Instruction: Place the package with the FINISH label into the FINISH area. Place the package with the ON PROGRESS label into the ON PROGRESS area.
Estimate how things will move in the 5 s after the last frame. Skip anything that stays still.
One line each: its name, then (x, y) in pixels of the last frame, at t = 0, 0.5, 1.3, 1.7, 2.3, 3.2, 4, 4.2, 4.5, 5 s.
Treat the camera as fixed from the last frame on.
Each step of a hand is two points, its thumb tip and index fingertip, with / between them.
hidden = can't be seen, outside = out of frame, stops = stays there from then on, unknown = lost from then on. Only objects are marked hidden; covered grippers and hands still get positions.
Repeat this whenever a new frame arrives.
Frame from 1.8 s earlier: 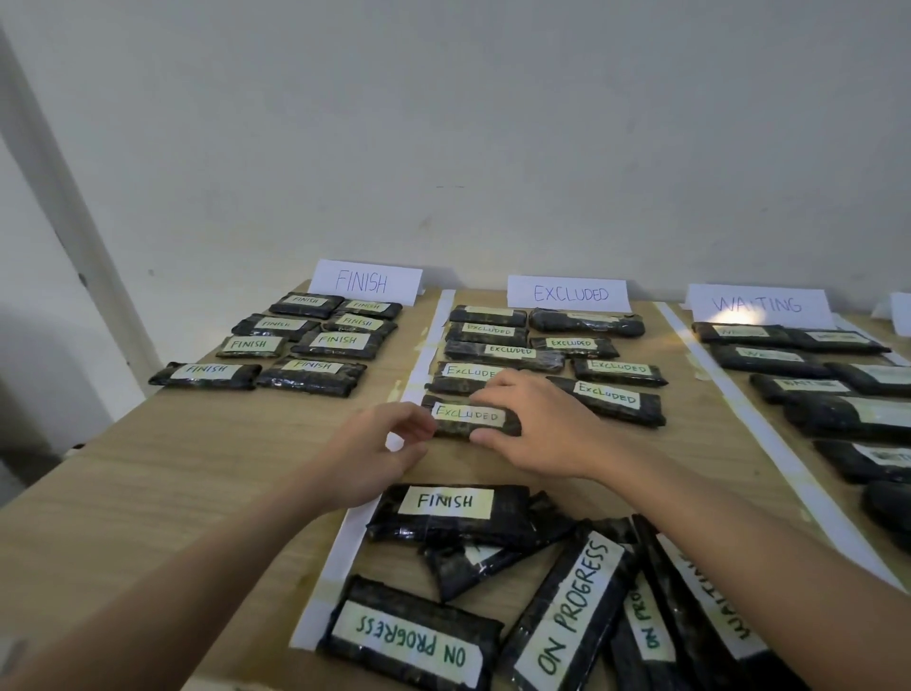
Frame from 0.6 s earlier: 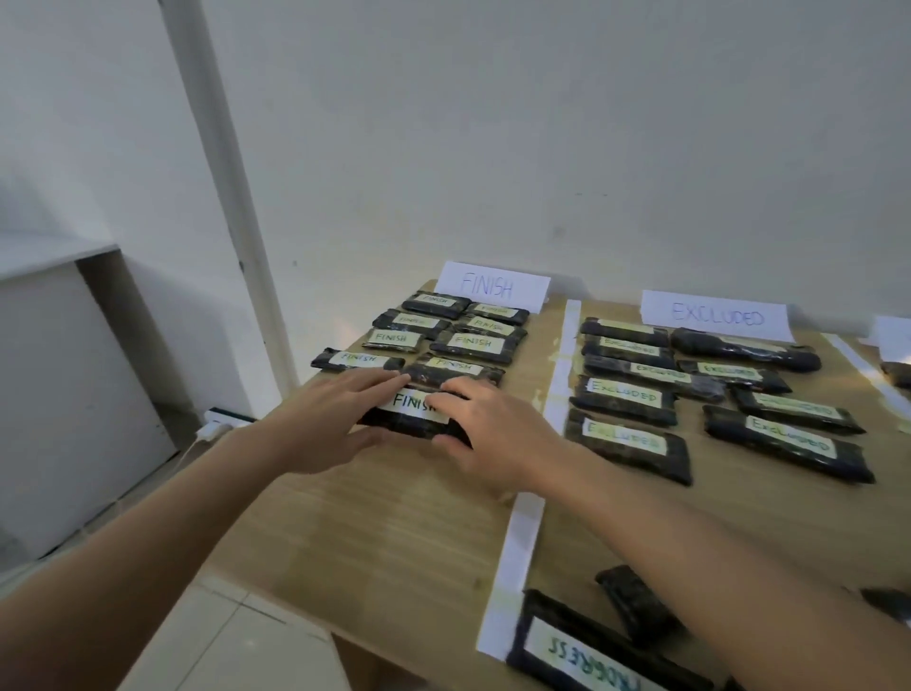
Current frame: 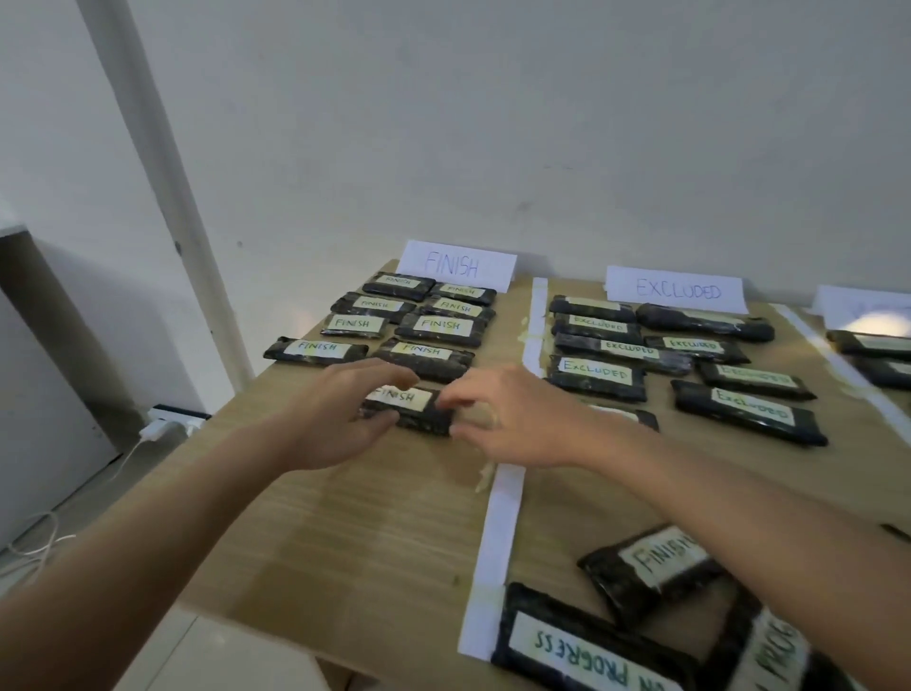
black package with FINISH label: (659, 566) (657, 556) (597, 479) (443, 431) (350, 438) (368, 438) stops
black package with ON PROGRESS label: (591, 653) (591, 653) (591, 653) (591, 653) (591, 653) (591, 653) (723, 466) (910, 453) outside outside
left hand: (403, 406)/(423, 369) (608, 507)/(626, 494) (579, 530)/(580, 446) (402, 457)/(413, 390) (308, 444)/(327, 408) (526, 567)/(541, 555) (668, 489)/(654, 467) (831, 475)/(819, 465) outside outside
right hand: (446, 424)/(429, 399) (683, 555)/(640, 517) (626, 508)/(603, 438) (459, 461)/(461, 404) (342, 453)/(371, 428) (609, 635)/(590, 612) (711, 471)/(709, 447) (905, 463)/(902, 437) outside outside

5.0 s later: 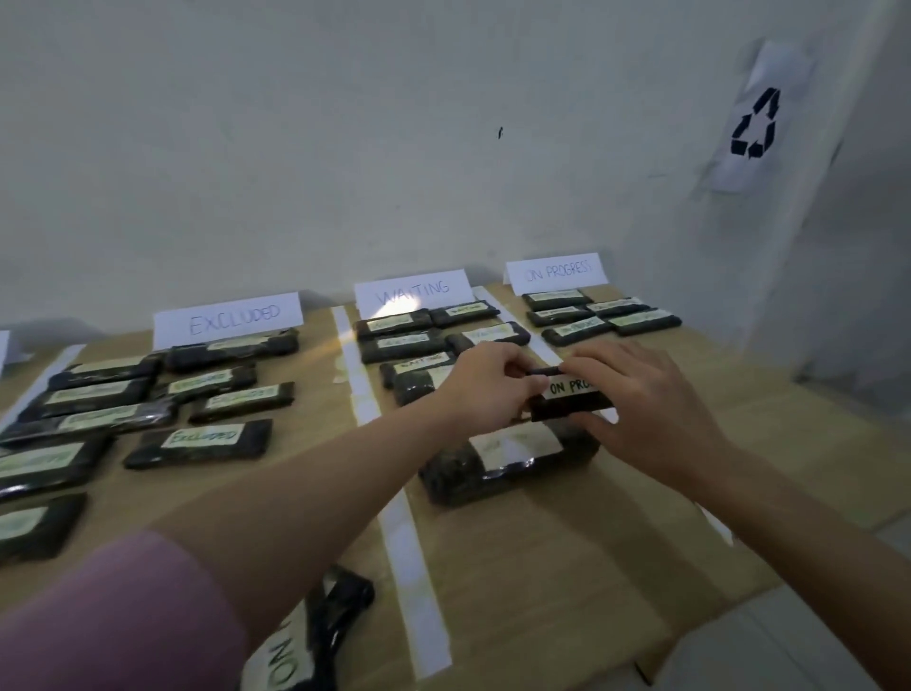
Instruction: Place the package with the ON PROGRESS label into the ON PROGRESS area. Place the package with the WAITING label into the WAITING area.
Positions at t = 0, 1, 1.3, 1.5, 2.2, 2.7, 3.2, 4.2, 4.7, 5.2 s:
black package with ON PROGRESS label: (572, 389) (596, 354) (601, 346) stops
black package with ON PROGRESS label: (285, 653) (285, 653) (285, 653) (285, 653) (264, 458) (434, 383) (625, 350) (654, 342) (665, 340) (665, 340)
black package with WAITING label: (346, 594) (346, 594) (346, 594) (346, 594) (346, 594) (346, 594) (346, 594) (346, 594) (346, 594) (278, 567)
left hand: (546, 373)/(544, 376) (491, 372)/(502, 360) (310, 435)/(329, 418) (220, 516)/(241, 499) (228, 476)/(241, 461) (402, 368)/(406, 367) (605, 351)/(593, 345) (607, 352)/(603, 344) (347, 413)/(361, 395) (203, 544)/(224, 515)
right hand: (578, 433)/(561, 376) (539, 356)/(516, 337) (385, 411)/(363, 403) (288, 514)/(268, 497) (304, 420)/(327, 384) (455, 423)/(440, 351) (657, 383)/(630, 332) (643, 327)/(622, 315) (407, 384)/(389, 377) (268, 600)/(274, 516)

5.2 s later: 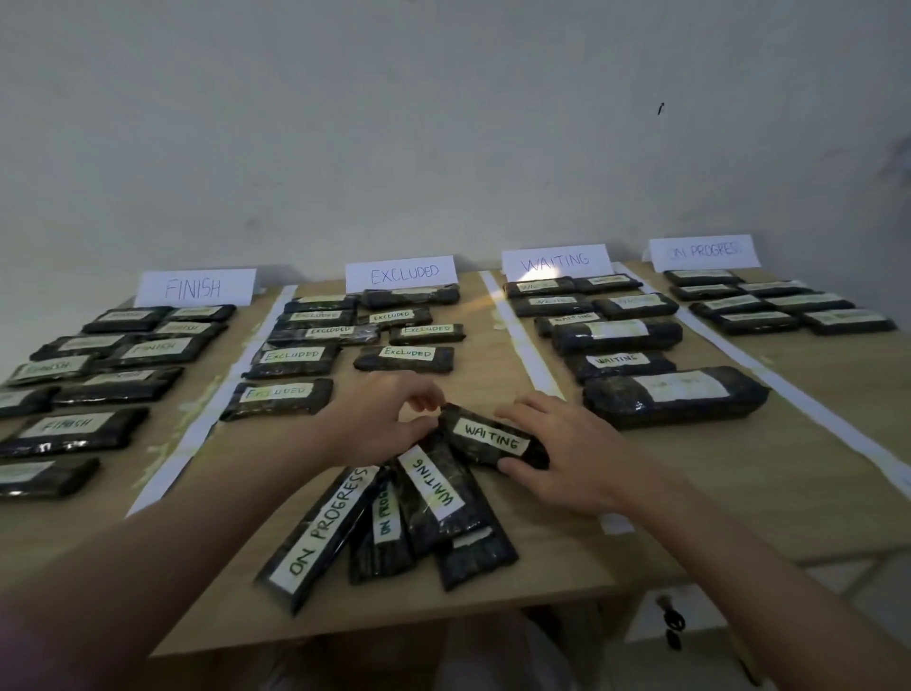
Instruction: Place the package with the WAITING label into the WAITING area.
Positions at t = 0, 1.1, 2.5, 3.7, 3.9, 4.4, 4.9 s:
black package with WAITING label: (492, 437) (496, 374) (703, 451) stops
black package with WAITING label: (431, 487) (431, 487) (431, 487) (422, 485) (419, 469) (430, 371) (518, 377)
left hand: (440, 412)/(447, 398) (459, 374)/(457, 367) (619, 372)/(638, 357) (390, 411)/(405, 398) (375, 411)/(390, 401) (389, 368)/(404, 371) (491, 356)/(504, 360)
right hand: (491, 456)/(486, 403) (494, 410)/(499, 350) (704, 478)/(678, 418) (419, 475)/(396, 412) (415, 468)/(392, 396) (449, 368)/(471, 330) (518, 404)/(520, 340)

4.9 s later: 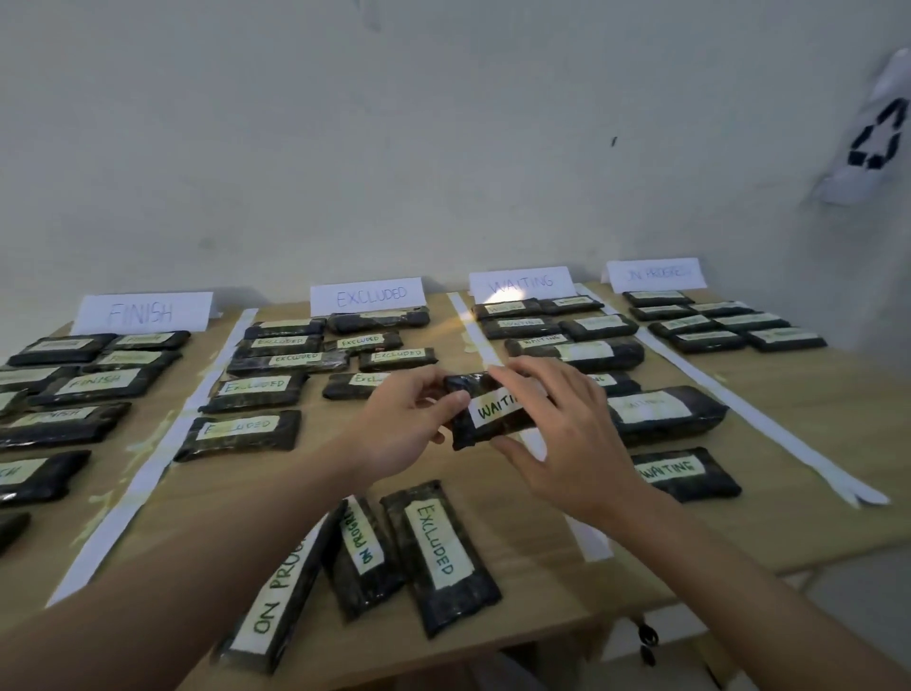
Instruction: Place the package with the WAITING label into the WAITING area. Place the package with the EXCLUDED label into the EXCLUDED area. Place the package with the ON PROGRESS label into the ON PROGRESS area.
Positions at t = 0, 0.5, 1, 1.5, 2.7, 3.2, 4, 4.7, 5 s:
black package with WAITING label: (675, 474) (675, 474) (656, 477) (647, 476) stops
black package with WAITING label: (495, 407) (697, 406) (747, 458) (731, 462) stops
black package with EXCLUDED label: (438, 550) (438, 550) (438, 550) (438, 550) (447, 514) (387, 421) (372, 421) stops
long black package with ON PROGRESS label: (278, 591) (278, 591) (278, 591) (278, 591) (278, 591) (278, 591) (278, 591) (316, 457) (419, 391)
left hand: (467, 386)/(480, 389) (648, 410)/(640, 379) (650, 491)/(663, 460) (652, 487)/(661, 455) (386, 467)/(396, 446) (350, 411)/(356, 411) (280, 460)/(280, 448) (250, 428)/(275, 438) (368, 390)/(383, 396)
right hand: (495, 434)/(495, 369) (705, 446)/(703, 376) (772, 492)/(729, 433) (749, 483)/(709, 436) (426, 549)/(437, 481) (402, 463)/(382, 393) (335, 490)/(281, 478) (337, 468)/(306, 417) (435, 423)/(430, 361)

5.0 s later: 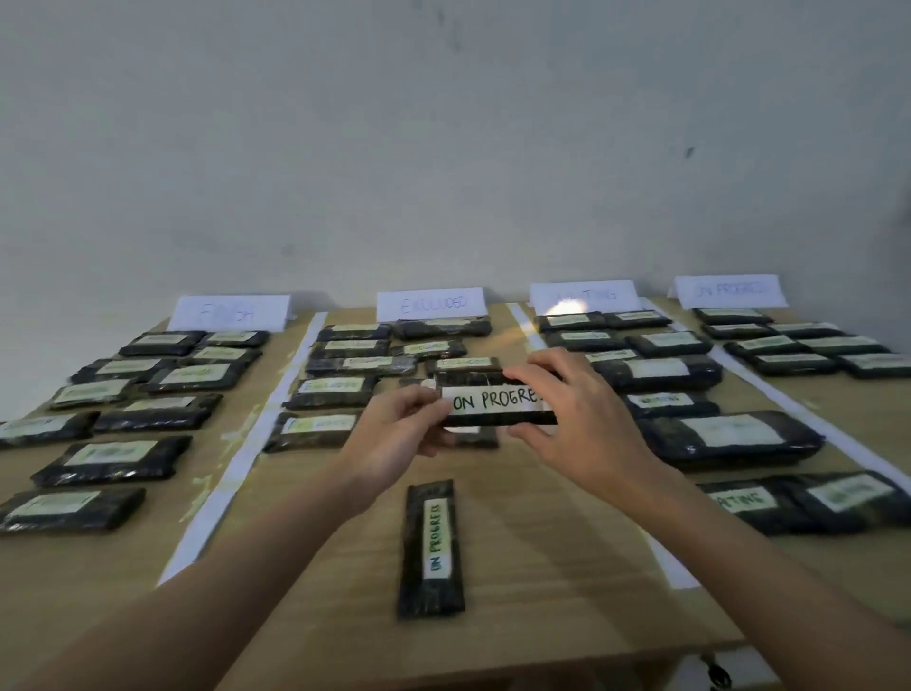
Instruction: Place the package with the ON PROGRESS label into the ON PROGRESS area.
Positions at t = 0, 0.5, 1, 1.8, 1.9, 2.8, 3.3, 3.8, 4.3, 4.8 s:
long black package with ON PROGRESS label: (495, 402) (783, 364) (829, 395) (820, 390) stops
black package with small ON PROGRESS label: (433, 546) (433, 546) (433, 546) (433, 546) (433, 546) (432, 523) (427, 462) (445, 480) (667, 434) (901, 442)
left hand: (448, 398)/(462, 404) (752, 361)/(744, 360) (802, 384)/(776, 372) (649, 380)/(634, 363) (589, 393)/(579, 371) (380, 489)/(385, 479) (380, 456)/(386, 463) (398, 464)/(409, 476) (622, 422)/(632, 435) (844, 414)/(835, 424)
right hand: (511, 434)/(508, 372) (802, 390)/(803, 336) (854, 402)/(833, 368) (717, 372)/(685, 341) (665, 383)/(631, 351) (467, 508)/(412, 480) (471, 485)/(447, 423) (464, 502)/(458, 437) (670, 461)/(664, 408) (864, 476)/(871, 419)

